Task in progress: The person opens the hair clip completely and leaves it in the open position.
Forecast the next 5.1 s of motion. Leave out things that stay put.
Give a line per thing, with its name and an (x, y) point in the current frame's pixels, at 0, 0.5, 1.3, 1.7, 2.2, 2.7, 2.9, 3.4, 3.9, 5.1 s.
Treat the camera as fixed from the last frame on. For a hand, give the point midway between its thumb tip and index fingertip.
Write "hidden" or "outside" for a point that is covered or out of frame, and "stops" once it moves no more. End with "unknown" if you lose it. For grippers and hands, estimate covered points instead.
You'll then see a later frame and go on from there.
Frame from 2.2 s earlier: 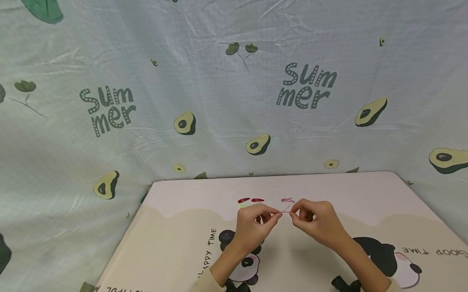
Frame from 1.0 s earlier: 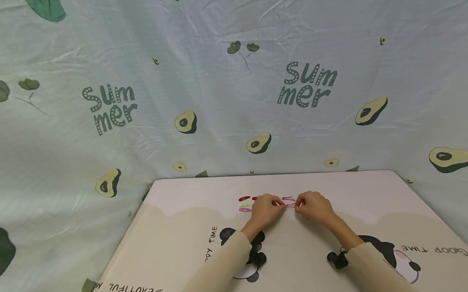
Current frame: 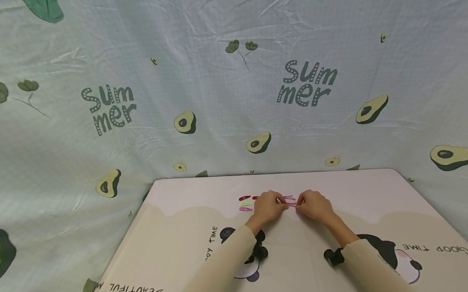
red snap hair clip: (256, 197) (256, 197) (256, 197) (256, 197) (257, 197) (257, 199) (257, 198) (257, 199) (258, 196) (268, 204)
left hand: (284, 205) (284, 204) (269, 191) (254, 190) (248, 196) (250, 197) (250, 198) (251, 197) (251, 194) (260, 203)
right hand: (295, 208) (296, 207) (285, 195) (272, 192) (261, 196) (261, 198) (261, 198) (261, 198) (262, 196) (274, 205)

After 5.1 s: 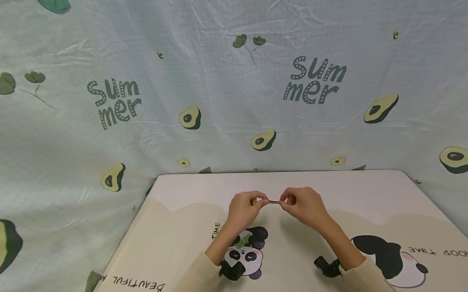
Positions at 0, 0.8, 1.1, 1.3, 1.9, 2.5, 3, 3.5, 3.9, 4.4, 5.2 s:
red snap hair clip: (273, 202) (277, 208) (277, 210) stops
left hand: (264, 201) (267, 208) (267, 209) stops
right hand: (279, 203) (282, 210) (282, 212) (282, 214) (279, 215) stops

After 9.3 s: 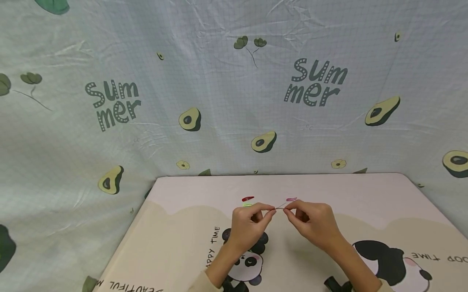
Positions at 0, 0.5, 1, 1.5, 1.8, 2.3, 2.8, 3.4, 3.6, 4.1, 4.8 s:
red snap hair clip: (279, 208) (293, 207) (301, 213) stops
left hand: (272, 211) (284, 207) (292, 212) (290, 214) (290, 216) (291, 216) (291, 218) (278, 210) (266, 203) (240, 197) (239, 198)
right hand: (284, 213) (297, 210) (304, 217) (303, 216) (304, 217) (304, 219) (304, 219) (299, 213) (292, 209) (268, 197) (251, 195)

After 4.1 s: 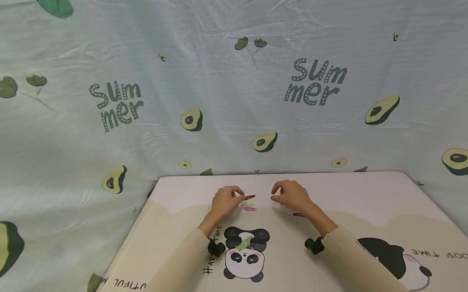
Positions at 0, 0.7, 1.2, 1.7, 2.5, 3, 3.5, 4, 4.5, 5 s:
red snap hair clip: (249, 197) (249, 197) (249, 197) (249, 196) (250, 191) (258, 190) (272, 193) (282, 205) (283, 213) (280, 212)
left hand: (241, 196) (241, 197) (242, 197) (242, 197) (242, 192) (249, 190) (263, 194) (272, 206) (274, 214) (272, 212)
right hand: (269, 197) (253, 195) (251, 195) (252, 196) (253, 191) (261, 190) (277, 195) (285, 208) (287, 214) (286, 217)

